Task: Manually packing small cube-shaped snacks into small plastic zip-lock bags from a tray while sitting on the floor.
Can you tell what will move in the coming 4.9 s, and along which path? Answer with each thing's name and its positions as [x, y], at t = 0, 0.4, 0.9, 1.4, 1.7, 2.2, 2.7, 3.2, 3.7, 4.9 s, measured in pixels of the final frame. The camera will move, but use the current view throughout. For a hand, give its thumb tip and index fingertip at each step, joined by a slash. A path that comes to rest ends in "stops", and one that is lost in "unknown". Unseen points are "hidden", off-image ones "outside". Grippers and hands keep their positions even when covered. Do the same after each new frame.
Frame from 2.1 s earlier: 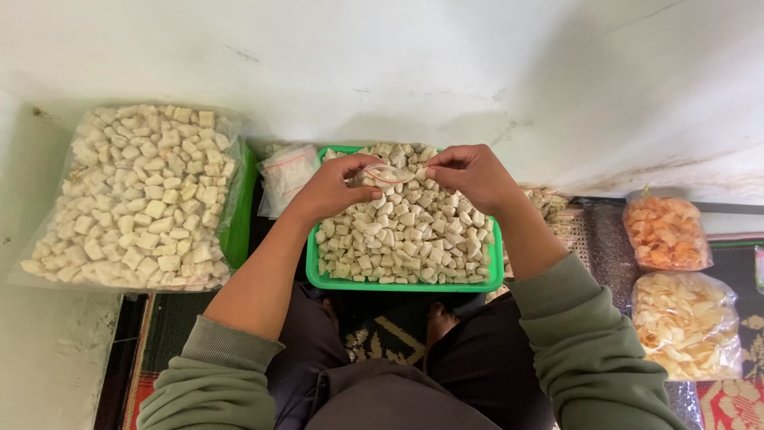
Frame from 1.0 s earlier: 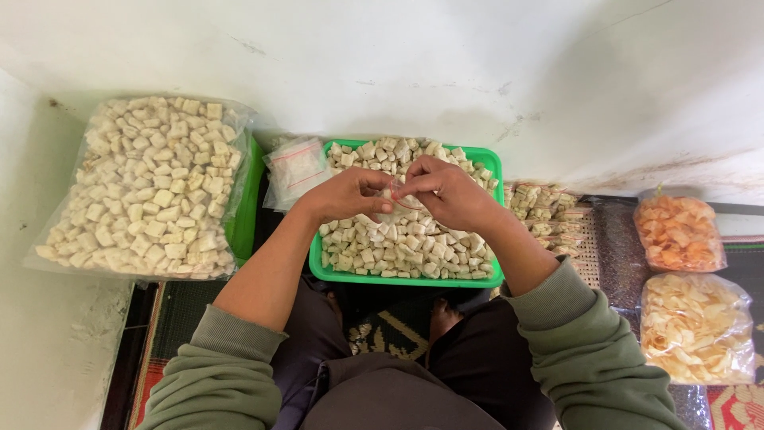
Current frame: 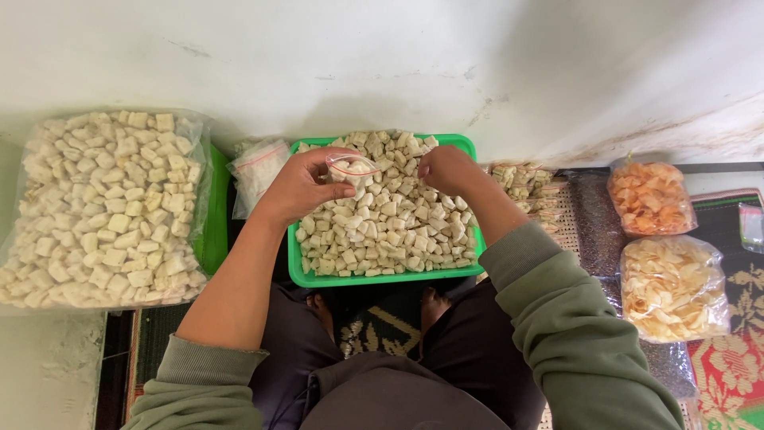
small zip-lock bag of snacks: [351, 171] [349, 171] [359, 173] [360, 183] [361, 183] [367, 180] [366, 185] [363, 184] [363, 186] [350, 178]
cube-shaped snack: hidden hidden [395, 158] [368, 180] hidden hidden hidden hidden hidden hidden
left hand: [358, 198]/[356, 158] [357, 196]/[353, 158] [359, 194]/[360, 158] [369, 204]/[369, 168] [367, 200]/[370, 165] [367, 176]/[374, 161] [367, 167]/[374, 173] [364, 157]/[375, 167] [366, 159]/[376, 168] [329, 169]/[332, 158]
right hand: [429, 179]/[421, 177] [424, 184]/[424, 180] [405, 163]/[402, 152] [379, 182]/[375, 176] [384, 180]/[379, 181] [384, 180]/[379, 176] [381, 182]/[378, 174] [383, 184]/[378, 170] [378, 182]/[373, 171] [364, 169]/[364, 167]

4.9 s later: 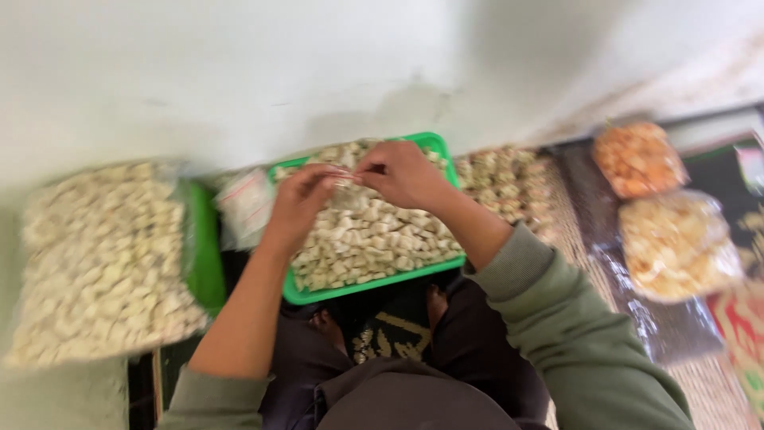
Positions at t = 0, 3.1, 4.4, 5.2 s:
small zip-lock bag of snacks: [349, 191] [379, 179] hidden hidden
left hand: [329, 185]/[332, 174] [176, 388]/[175, 391] [274, 198]/[270, 190] [282, 195]/[279, 190]
right hand: [359, 182]/[359, 180] [387, 191]/[382, 175] [334, 219]/[330, 217] [338, 218]/[335, 217]

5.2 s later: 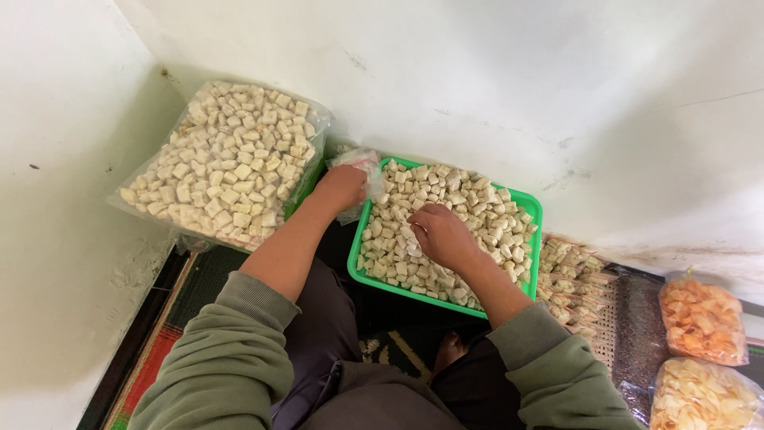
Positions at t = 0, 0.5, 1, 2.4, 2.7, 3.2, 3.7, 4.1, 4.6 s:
small clear zip-lock bag: hidden [362, 175] [363, 180] [460, 207] [459, 223] [446, 208] [459, 225] [450, 230] [455, 240]
left hand: [363, 189]/[360, 183] [361, 186]/[360, 182] [364, 190]/[365, 182] [456, 209]/[451, 198] [465, 218]/[455, 218] [459, 217]/[456, 222] [453, 227]/[444, 232] [459, 240]/[447, 245] [454, 256]/[476, 209]
right hand: [416, 228]/[412, 226] [411, 225]/[407, 223] [374, 185]/[371, 182] [476, 221]/[478, 217] [466, 222]/[469, 222] [458, 228]/[462, 219] [476, 226]/[466, 226] [459, 238]/[455, 240] [469, 241]/[456, 248]

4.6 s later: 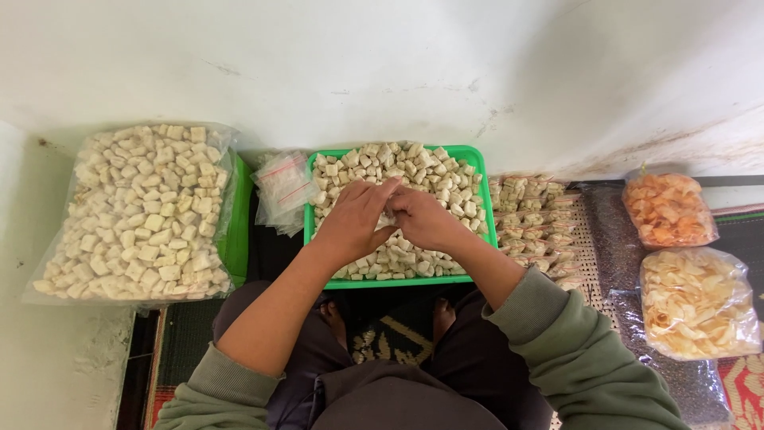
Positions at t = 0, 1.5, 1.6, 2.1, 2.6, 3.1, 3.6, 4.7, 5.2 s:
small clear zip-lock bag: [386, 215] [381, 205] [384, 208] [382, 203] [374, 192] [380, 195] [386, 211] [388, 195] [389, 200]
cube-shaped snack: hidden hidden hidden hidden hidden [407, 193] hidden [383, 198] [372, 205]
left hand: [390, 231]/[396, 178] [381, 228]/[388, 191] [380, 232]/[390, 195] [384, 224]/[388, 189] [386, 208]/[376, 181] [384, 211]/[380, 181] [387, 227]/[396, 186] [367, 177]/[374, 181] [367, 176]/[376, 180]
right hand: [399, 212]/[389, 223] [378, 228]/[368, 222] [377, 228]/[370, 231] [424, 187]/[418, 182] [440, 210]/[437, 201] [414, 199]/[416, 187] [395, 218]/[394, 208] [398, 199]/[403, 194] [412, 201]/[388, 199]

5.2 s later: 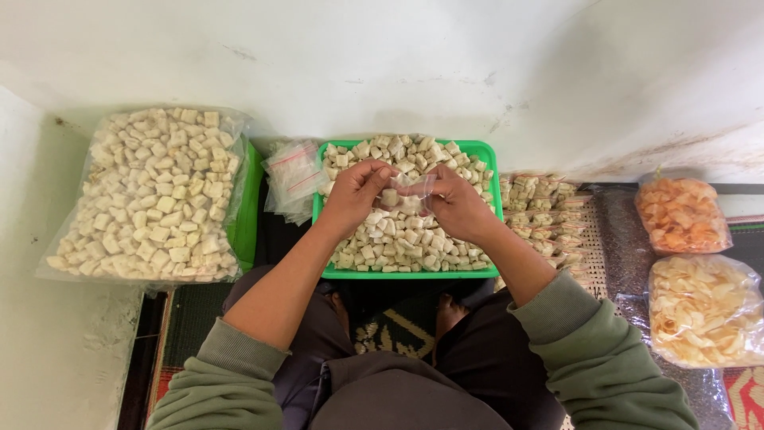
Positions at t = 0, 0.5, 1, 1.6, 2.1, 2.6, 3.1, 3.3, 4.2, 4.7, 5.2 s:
small clear zip-lock bag: [407, 192] [407, 190] [390, 172] [393, 168] [393, 165] [395, 165] [395, 164] [399, 168] [398, 181] stops
cube-shaped snack: [389, 197] [385, 201] [366, 184] [369, 184] [368, 181] [368, 182] [369, 182] [375, 185] hidden hidden hidden
cube-shaped snack: hidden hidden hidden hidden hidden hidden [429, 170] [425, 169] [407, 184] hidden hidden
left hand: [386, 168]/[394, 172] [392, 170]/[401, 173] [355, 151]/[366, 154] [354, 150]/[364, 152] [354, 150]/[364, 151] [360, 154]/[364, 150] [365, 156]/[363, 151] [374, 161]/[369, 154] [389, 184]/[378, 160] [390, 195]/[384, 174] [394, 206]/[388, 172]
right hand: [430, 194]/[406, 192] [426, 197]/[396, 194] [454, 174]/[447, 165] [416, 211]/[414, 203] [453, 213]/[448, 208] [409, 204]/[410, 196] [431, 183]/[440, 169] [427, 181]/[435, 164] [418, 193]/[421, 184] [416, 195]/[402, 190] [411, 195]/[402, 187]

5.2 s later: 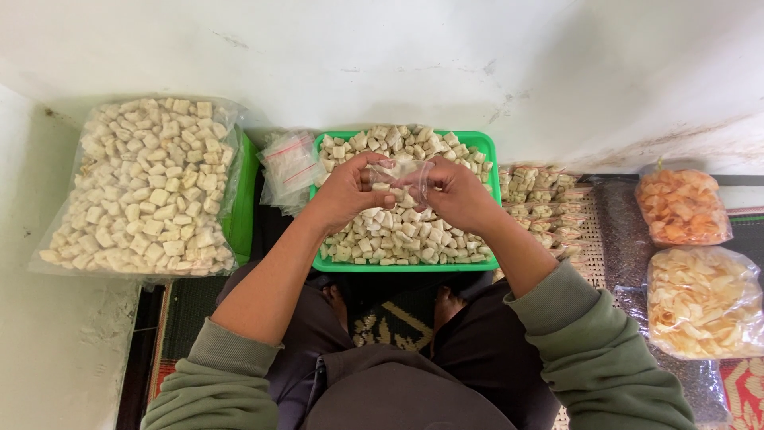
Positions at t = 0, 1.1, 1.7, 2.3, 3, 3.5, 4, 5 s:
small clear zip-lock bag: [402, 177] [378, 152] [379, 155] [395, 164] [397, 179] stops
cube-shaped snack: hidden hidden hidden [425, 166] [412, 177] [400, 180] [400, 183] [384, 179]
left hand: [394, 201]/[388, 166] [371, 171]/[370, 155] [373, 176]/[371, 154] [388, 184]/[386, 162] [391, 196]/[393, 171] [392, 200]/[394, 168] [397, 204]/[400, 169] [395, 200]/[391, 170]
right hand: [412, 190]/[403, 181] [410, 181]/[408, 176] [396, 204]/[406, 192] [431, 173]/[436, 160] [423, 188]/[425, 177] [412, 181]/[416, 173] [412, 188]/[416, 177] [411, 187]/[404, 178]

